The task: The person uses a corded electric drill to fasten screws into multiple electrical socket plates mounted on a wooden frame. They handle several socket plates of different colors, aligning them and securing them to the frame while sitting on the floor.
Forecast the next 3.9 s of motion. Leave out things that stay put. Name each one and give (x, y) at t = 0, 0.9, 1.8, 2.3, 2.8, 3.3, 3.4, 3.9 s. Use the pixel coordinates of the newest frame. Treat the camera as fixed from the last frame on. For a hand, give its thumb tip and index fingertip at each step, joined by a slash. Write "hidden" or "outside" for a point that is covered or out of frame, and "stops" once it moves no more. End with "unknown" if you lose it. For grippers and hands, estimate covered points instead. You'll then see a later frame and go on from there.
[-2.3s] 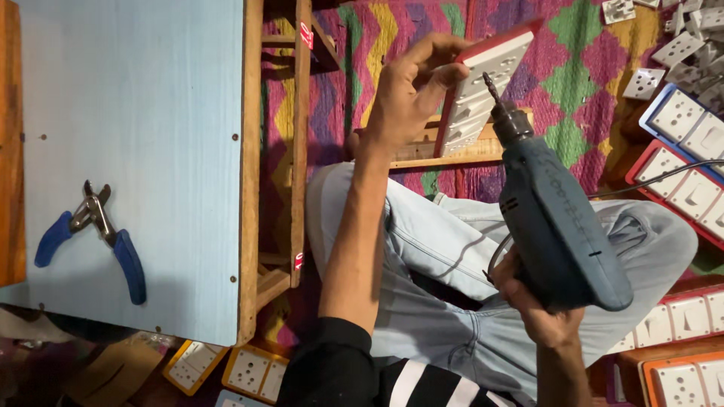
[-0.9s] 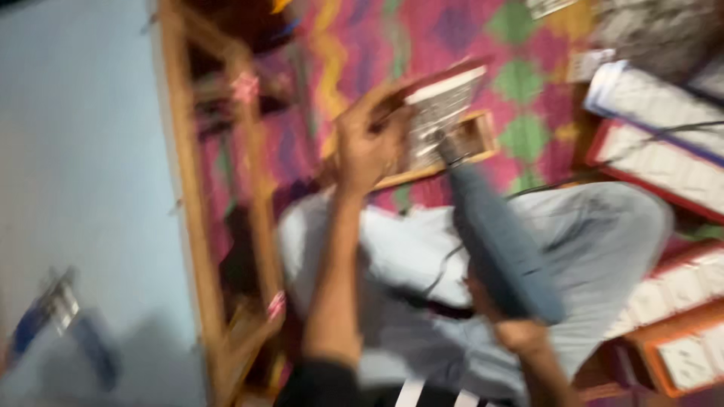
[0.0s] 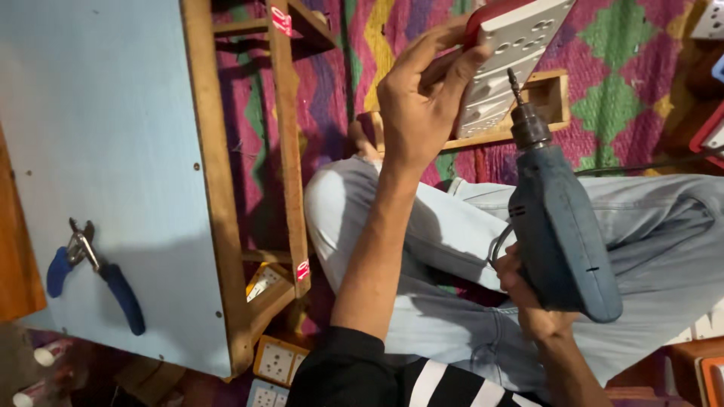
blue corded electric drill: (559, 226) (530, 229) (541, 235) (549, 239) (545, 229) (543, 231) (548, 224) (539, 215)
red-framed socket panel: (509, 62) (522, 69) (520, 79) (517, 84) (502, 88) (502, 88) (501, 89) (496, 93)
left hand: (479, 58)/(471, 36) (498, 69)/(483, 58) (488, 74)/(485, 61) (491, 73)/(481, 64) (482, 70)/(477, 57) (485, 75)/(475, 69) (481, 73)/(473, 63) (473, 86)/(461, 80)
right hand: (505, 275)/(512, 256) (496, 276)/(497, 254) (494, 272)/(497, 267) (501, 280)/(500, 279) (497, 273)/(501, 264) (499, 275)/(502, 273) (503, 274)/(504, 271) (502, 270)/(506, 267)

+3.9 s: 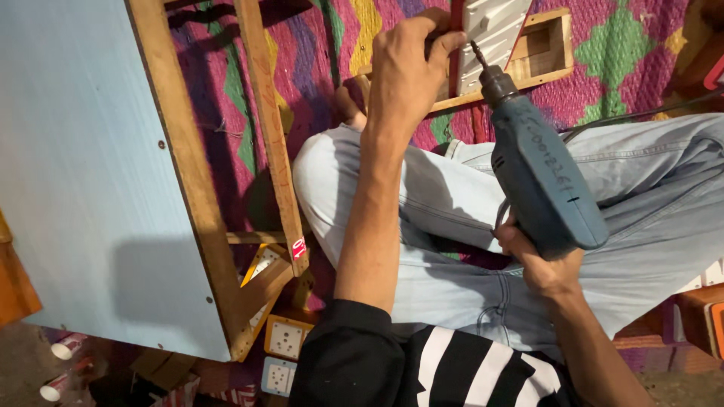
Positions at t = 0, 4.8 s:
blue corded electric drill: (543, 170) (567, 158)
right hand: (504, 231)/(508, 227) (540, 222)/(540, 198)

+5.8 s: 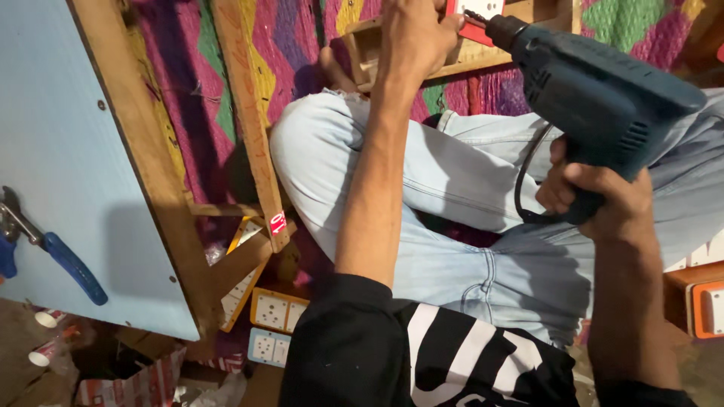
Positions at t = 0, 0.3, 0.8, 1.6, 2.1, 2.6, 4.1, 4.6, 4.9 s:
blue corded electric drill: (600, 96) (626, 59) (603, 73) (591, 89) (674, 11) (671, 15) outside stops
red-framed socket panel: (475, 16) (471, 18) (475, 13) (480, 13) outside outside (469, 46) stops
left hand: (461, 15)/(445, 3) (451, 19)/(443, 3) (445, 15)/outside (443, 17)/outside outside outside (385, 84)/(389, 13) (387, 90)/(393, 14) (392, 103)/(389, 18)
right hand: (576, 170)/(559, 159) (614, 130)/(587, 127) (595, 147)/(579, 135) (572, 162)/(584, 144) (689, 66)/outside (626, 63)/outside unknown

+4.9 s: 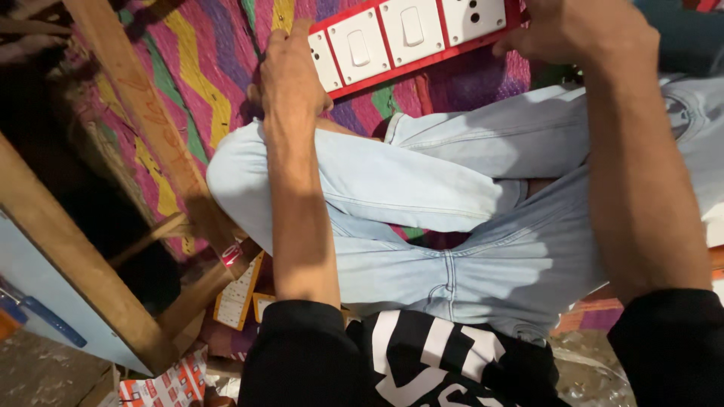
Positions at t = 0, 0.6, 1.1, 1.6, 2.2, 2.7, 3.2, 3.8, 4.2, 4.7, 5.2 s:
red-framed socket panel: (394, 40) (374, 56) outside outside hidden hidden hidden hidden outside stops
wooden box frame: hidden hidden (410, 6) outside hidden hidden hidden hidden hidden hidden hidden
orange-framed socket panel: outside outside outside outside outside outside outside outside outside outside (662, 218)
wooden box frame: hidden hidden hidden hidden hidden hidden hidden hidden hidden outside (711, 206)
left hand: (326, 108)/(305, 17) (389, 94)/(365, 2) (410, 15)/outside (463, 37)/outside outside unknown
right hand: (497, 51)/(513, 1) (480, 49)/outside (455, 24)/outside (445, 2)/outside (447, 2)/outside outside outside outside (489, 20)/outside outside (642, 204)/(721, 187)

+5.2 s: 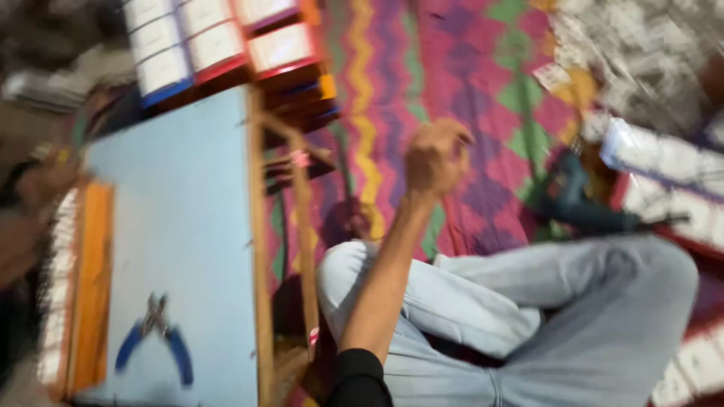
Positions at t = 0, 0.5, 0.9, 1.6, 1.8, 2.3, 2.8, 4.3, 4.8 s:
blue corded electric drill: (566, 192) (566, 192) (566, 192) (546, 171) (567, 173) (524, 240) (523, 241) (475, 249) (477, 245)
orange-framed socket panel: (597, 320) (472, 254) (393, 205) (415, 203) (409, 200) (399, 196) stops
wooden box frame: (622, 304) (492, 254) (409, 223) (429, 224) (422, 220) (418, 209) stops
left hand: (464, 142)/(466, 140) (362, 151)/(360, 147) (460, 197)/(436, 177) (464, 205)/(462, 164) (464, 196)/(459, 165) (461, 187)/(466, 158) (462, 190)/(467, 161) (434, 190)/(439, 175) (426, 194)/(443, 182)
right hand: (620, 357)/(672, 339) (514, 283)/(502, 215) (437, 228)/(435, 194) (537, 201)/(567, 150) (553, 231)/(597, 166) (525, 284)/(511, 261) (519, 281)/(510, 261) (473, 297)/(482, 245) (472, 286)/(472, 272)

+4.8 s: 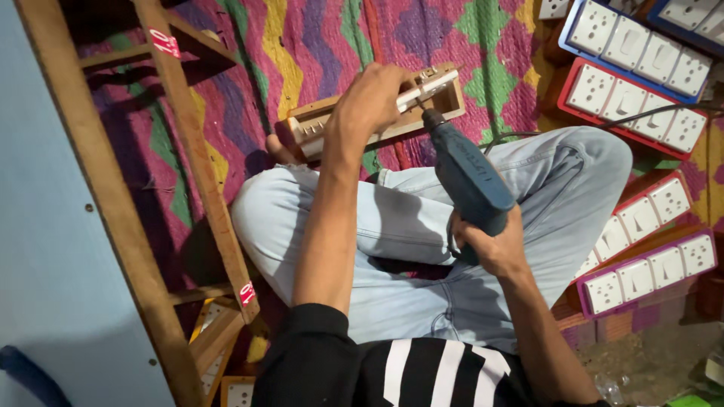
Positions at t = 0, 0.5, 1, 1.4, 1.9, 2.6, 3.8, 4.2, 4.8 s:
blue corded electric drill: (471, 175) (444, 182) (444, 176) (440, 179) (424, 180) (416, 193) (383, 198) (376, 200) (360, 203)
left hand: (389, 106)/(408, 88) (373, 92)/(379, 82) (369, 89)/(378, 79) (366, 88)/(374, 80) (365, 84)/(360, 83) (343, 80)/(339, 82) (323, 84)/(318, 88) (321, 87)/(316, 90) (264, 102)/(258, 107)
right hand: (461, 223)/(459, 206) (448, 235)/(453, 156) (445, 224)/(451, 155) (441, 227)/(450, 154) (427, 230)/(437, 156) (424, 242)/(430, 163) (400, 243)/(396, 163) (394, 251)/(388, 166) (386, 261)/(372, 167)

